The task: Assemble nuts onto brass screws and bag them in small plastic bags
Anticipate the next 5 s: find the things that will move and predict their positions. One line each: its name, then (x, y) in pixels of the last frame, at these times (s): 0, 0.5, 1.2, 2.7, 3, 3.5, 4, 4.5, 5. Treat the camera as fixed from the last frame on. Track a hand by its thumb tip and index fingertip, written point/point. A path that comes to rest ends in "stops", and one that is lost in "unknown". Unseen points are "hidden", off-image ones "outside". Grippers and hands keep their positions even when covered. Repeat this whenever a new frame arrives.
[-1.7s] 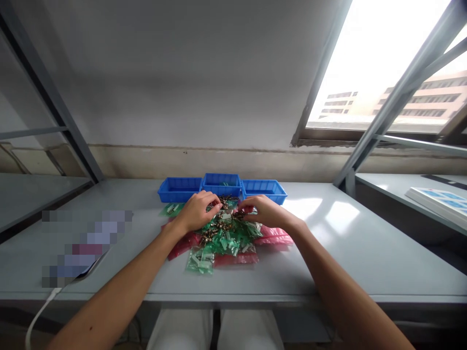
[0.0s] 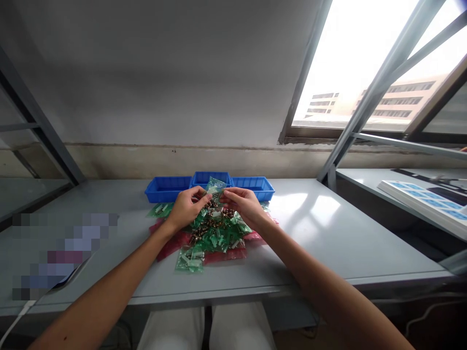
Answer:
small green plastic bag of parts: (215, 188) (216, 199) (215, 199) (214, 200) (214, 201) (216, 200) (219, 189) stops
left hand: (213, 195)/(208, 202) (211, 195)/(209, 197) (212, 195)/(208, 197) (202, 200)/(207, 201) (196, 200)/(203, 204) (196, 201)/(203, 205) (197, 202)/(204, 204) stops

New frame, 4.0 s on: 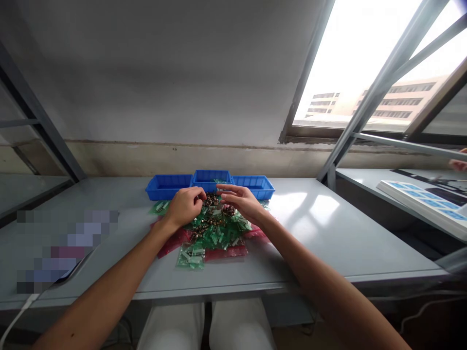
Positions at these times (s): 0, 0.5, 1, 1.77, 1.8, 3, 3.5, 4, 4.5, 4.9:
small green plastic bag of parts: (220, 187) (222, 188) (220, 188) (216, 176) (215, 176) hidden hidden hidden hidden hidden
left hand: (199, 199)/(205, 202) (199, 201)/(206, 203) (199, 202)/(207, 205) (200, 204)/(207, 205) (200, 204)/(207, 206) (210, 207)/(210, 205) (210, 207)/(210, 204) (209, 206)/(209, 203) (211, 209)/(211, 206) (197, 202)/(200, 200)
right hand: (222, 196)/(217, 186) (232, 190)/(228, 189) (225, 190)/(222, 191) (233, 181)/(229, 176) (233, 182)/(228, 177) (218, 210)/(215, 204) (220, 208)/(218, 203) (222, 211)/(223, 205) (221, 214)/(219, 207) (222, 205)/(221, 203)

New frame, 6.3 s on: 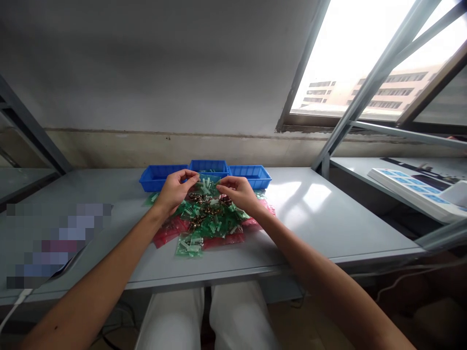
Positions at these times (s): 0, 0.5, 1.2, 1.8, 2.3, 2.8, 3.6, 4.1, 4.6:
small green plastic bag of parts: (208, 187) (212, 179) (211, 182) (211, 183) (218, 194) (210, 171) hidden hidden hidden
small green plastic bag of parts: hidden hidden hidden hidden (175, 203) (175, 203) (173, 195) (201, 184) (215, 170)
left hand: (204, 176)/(199, 177) (207, 179)/(207, 179) (209, 186)/(200, 182) (209, 186)/(199, 183) (189, 174)/(186, 172) (175, 187)/(170, 188) (179, 181)/(166, 182) (201, 175)/(189, 175) (209, 176)/(208, 176)
right hand: (217, 187)/(217, 189) (223, 180)/(222, 179) (220, 186)/(220, 184) (221, 186)/(222, 183) (222, 185)/(224, 184) (218, 174)/(218, 176) (218, 182)/(216, 184) (211, 187)/(213, 190) (225, 174)/(224, 174)

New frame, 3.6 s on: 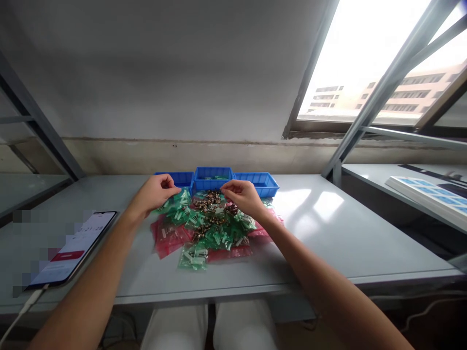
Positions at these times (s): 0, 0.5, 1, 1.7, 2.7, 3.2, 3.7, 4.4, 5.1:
small green plastic bag of parts: (177, 203) (206, 193) (220, 178) (215, 188) (215, 190) (215, 190) (215, 190) (212, 186) (215, 176)
left hand: (184, 189)/(171, 190) (206, 184)/(194, 183) (214, 184)/(212, 184) (212, 189)/(204, 181) (211, 191)/(202, 177) (211, 191)/(202, 177) (209, 191)/(202, 178) (204, 187)/(198, 175) (169, 189)/(161, 195)
right hand: (223, 190)/(221, 192) (215, 196)/(218, 199) (230, 182)/(229, 182) (222, 189)/(225, 187) (224, 191)/(225, 191) (224, 191)/(225, 191) (223, 191)/(225, 191) (219, 189)/(220, 191) (224, 183)/(220, 185)

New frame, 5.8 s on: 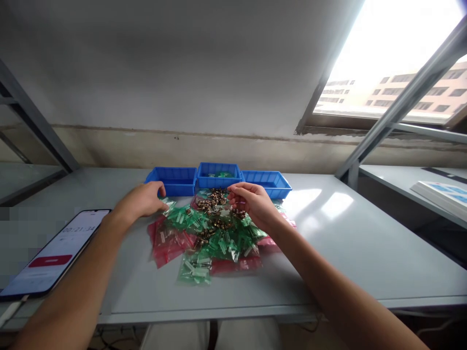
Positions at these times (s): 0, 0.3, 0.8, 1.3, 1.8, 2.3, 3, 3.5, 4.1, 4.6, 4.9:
small green plastic bag of parts: (166, 205) (183, 187) (221, 191) (222, 191) (222, 195) (222, 195) (224, 187) (227, 175) stops
left hand: (171, 207)/(164, 197) (184, 188)/(178, 180) (222, 194)/(215, 194) (220, 192)/(214, 192) (217, 193)/(214, 189) (218, 196)/(208, 193) (200, 186)/(196, 188) (193, 200)/(185, 202) (186, 201)/(184, 200) (192, 201)/(182, 204) (194, 205)/(184, 209)
right hand: (230, 187)/(230, 191) (230, 187)/(229, 190) (226, 192)/(230, 200) (230, 192)/(229, 191) (231, 193)/(230, 183) (230, 193)/(231, 185) (230, 189)/(232, 189) (236, 182)/(234, 182) (231, 187)/(229, 188) (229, 190)/(225, 191) (228, 192)/(224, 192)

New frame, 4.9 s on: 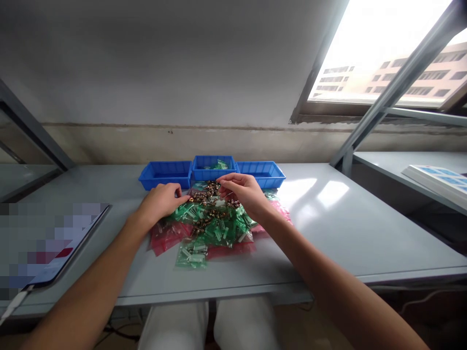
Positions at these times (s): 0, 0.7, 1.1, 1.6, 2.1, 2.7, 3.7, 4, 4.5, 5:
small green plastic bag of parts: (180, 208) (173, 187) (196, 196) (212, 181) (212, 183) (211, 186) (216, 166) stops
left hand: (189, 197)/(180, 201) (181, 174)/(174, 178) (198, 168)/(191, 182) (207, 180)/(202, 183) (202, 177)/(204, 184) (207, 183)/(196, 182) (194, 186)/(193, 186) (186, 199)/(183, 200) (178, 221)/(181, 203) (182, 203)/(183, 189)
right hand: (220, 182)/(217, 183) (219, 183)/(216, 185) (205, 198)/(208, 204) (222, 181)/(221, 184) (225, 178)/(221, 181) (221, 185)/(226, 175) (226, 170)/(224, 171) (226, 174)/(223, 176) (224, 180)/(219, 183) (220, 185)/(215, 187)

